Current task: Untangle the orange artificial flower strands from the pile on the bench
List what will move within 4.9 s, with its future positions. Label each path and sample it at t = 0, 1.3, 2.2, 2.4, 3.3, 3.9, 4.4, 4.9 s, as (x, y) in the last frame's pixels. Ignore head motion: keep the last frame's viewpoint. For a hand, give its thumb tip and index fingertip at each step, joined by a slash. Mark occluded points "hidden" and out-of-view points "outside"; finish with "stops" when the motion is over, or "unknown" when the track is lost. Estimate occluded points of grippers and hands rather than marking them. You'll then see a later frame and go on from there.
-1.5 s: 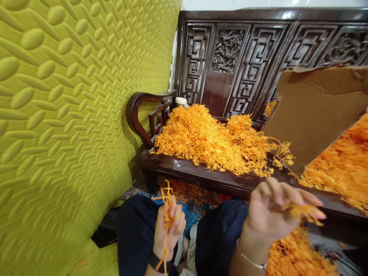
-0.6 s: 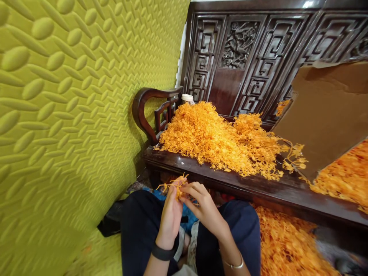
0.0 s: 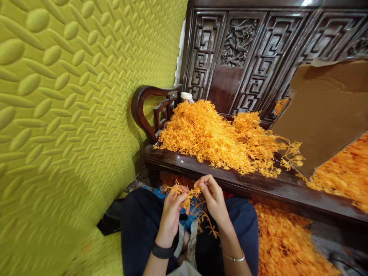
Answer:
sparse orange artificial flower strand: (190, 196) (184, 207) (185, 185) (188, 192) (182, 207) (182, 188) (196, 199) (198, 217)
left hand: (187, 193)/(186, 193) (184, 200)/(179, 208) (174, 189)/(181, 184) (184, 192)/(187, 191) (177, 192)/(179, 199) (170, 187)/(176, 183) (195, 198)/(197, 202) (203, 223)/(191, 241)
right hand: (200, 183)/(200, 187) (343, 149)/(352, 147) (179, 202)/(177, 192) (187, 198)/(189, 205) (283, 148)/(277, 148) (179, 216)/(175, 201) (203, 191)/(204, 201) (221, 200)/(215, 216)

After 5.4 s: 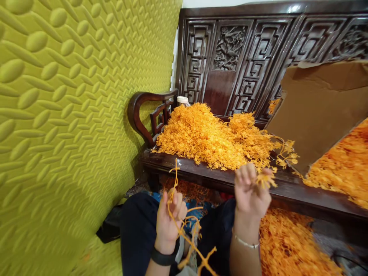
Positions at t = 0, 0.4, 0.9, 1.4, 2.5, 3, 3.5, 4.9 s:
sparse orange artificial flower strand: (182, 226) (180, 200) (189, 192) (188, 233) hidden hidden hidden hidden
bushy orange artificial flower strand: (286, 153) (286, 153) (286, 153) (286, 153) (277, 119) (288, 92) (301, 57) outside
left hand: (169, 193)/(173, 208) (155, 181)/(169, 172) (153, 168)/(169, 151) (161, 233)/(165, 229) unknown
right hand: (263, 179)/(264, 174) (222, 151)/(223, 141) (194, 198)/(192, 191) (205, 223)/(207, 228) (279, 106)/(278, 106) unknown

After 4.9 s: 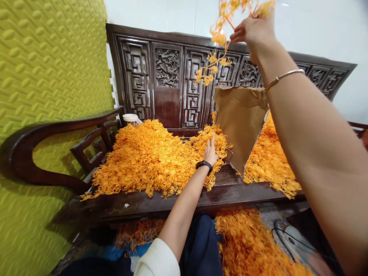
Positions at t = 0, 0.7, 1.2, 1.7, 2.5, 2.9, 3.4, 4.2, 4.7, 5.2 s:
bushy orange artificial flower strand: (221, 34) (197, 78) (86, 267) outside outside outside outside outside outside outside
right hand: (242, 28)/(248, 18) (204, 89)/(205, 94) (160, 206)/(160, 206) (152, 272)/(149, 265) outside/(154, 248) (178, 254)/(177, 261) (184, 164)/(195, 147) outside/(118, 270) (142, 242)/(146, 247) (204, 161)/(210, 151)

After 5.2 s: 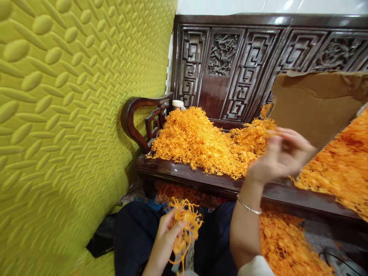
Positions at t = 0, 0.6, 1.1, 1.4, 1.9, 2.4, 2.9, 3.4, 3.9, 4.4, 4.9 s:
bushy orange artificial flower strand: (186, 224) (187, 214) (204, 234) (197, 246) (179, 235) (180, 230) (187, 233) (190, 230) (175, 204) (183, 209) (190, 218)
left hand: (184, 219)/(178, 210) (191, 210)/(193, 204) (206, 228)/(205, 236) (197, 239)/(191, 231) (178, 215)/(179, 218) (176, 210)/(175, 208) (187, 218)/(188, 221) (189, 218)/(191, 227) (170, 194)/(172, 192) (178, 199)/(176, 194) (192, 204)/(190, 203)
right hand: (273, 135)/(282, 128) (185, 206)/(184, 199) (219, 189)/(221, 194) unknown

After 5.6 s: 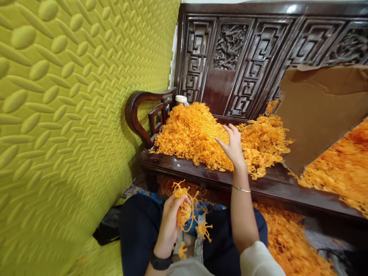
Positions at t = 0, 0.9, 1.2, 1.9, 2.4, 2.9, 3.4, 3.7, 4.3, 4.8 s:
bushy orange artificial flower strand: (187, 212) (185, 205) (197, 211) (202, 214) (178, 199) (181, 202) (196, 210) (179, 220) (178, 206) (185, 212)
left hand: (184, 195)/(186, 202) (189, 196)/(182, 189) (201, 203)/(195, 205) (209, 215)/(202, 214) (177, 189)/(177, 191) (181, 193)/(182, 193) (201, 205)/(202, 208) (185, 217)/(187, 222) (174, 199)/(182, 207) (184, 207)/(186, 218)
right hand: (216, 137)/(222, 129) (192, 197)/(194, 196) (212, 186)/(215, 190) (228, 164)/(232, 169) (205, 153)/(205, 148) (200, 205)/(198, 206) (219, 189)/(217, 191) (303, 172)/(297, 174) (189, 188)/(185, 181) (193, 184)/(195, 190)

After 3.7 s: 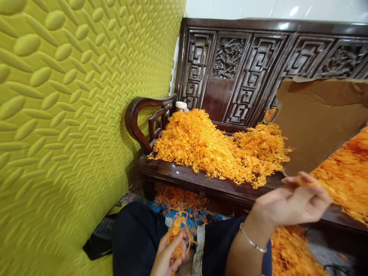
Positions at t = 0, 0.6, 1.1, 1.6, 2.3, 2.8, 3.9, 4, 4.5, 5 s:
bushy orange artificial flower strand: (178, 232) (178, 218) (185, 224) (182, 244) (181, 213) (191, 218) (205, 227) (205, 226) (182, 230) (175, 211)
left hand: (185, 230)/(186, 235) (174, 210)/(181, 218) (184, 218)/(186, 231) (180, 226)/(180, 240) (180, 203)/(181, 203) (194, 211)/(193, 218) (202, 220)/(199, 231) (203, 222)/(200, 233) (179, 217)/(175, 223) (174, 202)/(172, 206)
right hand: (308, 184)/(302, 186) (189, 198)/(185, 190) (194, 193)/(195, 200) (281, 176)/(279, 183) (191, 198)/(189, 192) (207, 194)/(208, 195) (220, 189)/(221, 194) (222, 187)/(223, 193) (286, 159)/(302, 166) (198, 191)/(193, 179)

